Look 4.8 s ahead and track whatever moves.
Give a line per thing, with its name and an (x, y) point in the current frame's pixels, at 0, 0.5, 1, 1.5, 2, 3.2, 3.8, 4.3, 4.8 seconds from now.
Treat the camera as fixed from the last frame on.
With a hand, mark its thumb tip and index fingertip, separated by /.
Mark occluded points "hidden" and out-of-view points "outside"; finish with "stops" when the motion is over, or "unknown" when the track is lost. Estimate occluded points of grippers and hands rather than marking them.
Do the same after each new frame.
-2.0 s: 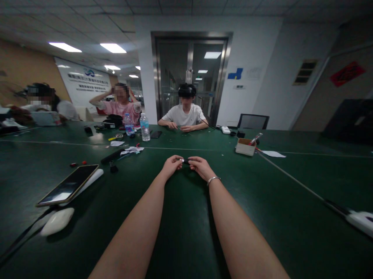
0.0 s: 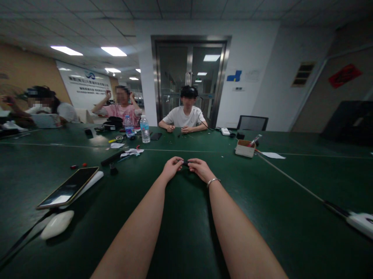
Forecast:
right hand: (188, 165)/(188, 161) (188, 165)/(188, 161) (188, 165)/(188, 161) (187, 167)/(187, 162) (186, 169)/(186, 164) (183, 170)/(185, 169) stops

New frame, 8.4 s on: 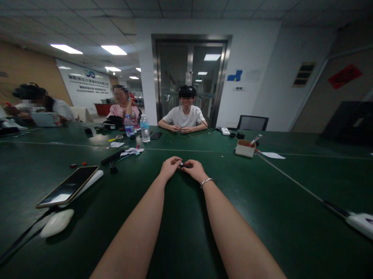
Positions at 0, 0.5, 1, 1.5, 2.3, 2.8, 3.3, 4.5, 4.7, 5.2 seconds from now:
small black plastic part: (182, 165) (182, 166) (182, 165) (183, 164) (184, 161) (185, 162) (184, 163) (185, 166) (186, 166) (231, 166)
left hand: (181, 161)/(182, 160) (181, 161)/(181, 161) (180, 161)/(182, 160) (182, 162)/(183, 160) (183, 161)/(184, 158) (182, 162)/(183, 158) (182, 162)/(183, 160) (183, 163)/(184, 159) (184, 164)/(185, 161) (171, 154)/(171, 154)
right hand: (182, 169)/(184, 166) (182, 169)/(183, 166) (182, 169)/(183, 166) (182, 169)/(183, 166) (183, 166)/(184, 165) (182, 166)/(185, 167) (182, 167)/(184, 167) (182, 170)/(185, 169) (182, 171)/(186, 169) (222, 168)/(225, 167)

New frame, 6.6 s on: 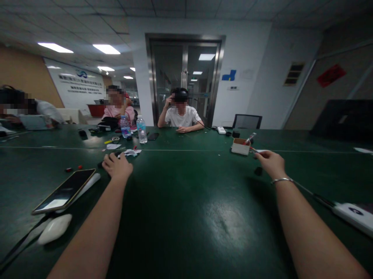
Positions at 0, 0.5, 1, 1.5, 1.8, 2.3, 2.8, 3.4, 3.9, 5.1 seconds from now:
small black plastic part: (259, 170) (260, 171) (263, 172) (266, 173) stops
small black plastic part: hidden hidden (177, 163) (181, 164) (183, 162) (183, 166) (186, 162) stops
left hand: (131, 162)/(124, 154) (131, 167)/(135, 162) (179, 163)/(180, 161) (184, 163)/(184, 161) (187, 163)/(187, 162) (182, 161)/(181, 159) (183, 160)/(184, 159) (182, 161)/(183, 157) (184, 159)/(183, 159) (181, 157)/(181, 165)
right hand: (254, 153)/(255, 154) (260, 165)/(261, 166) (268, 169)/(270, 169) (263, 163)/(280, 162) (212, 155)/(215, 157) (180, 171)/(183, 167) (186, 161)/(187, 158) (189, 156)/(189, 162) (188, 157)/(188, 162) (187, 159)/(187, 160)

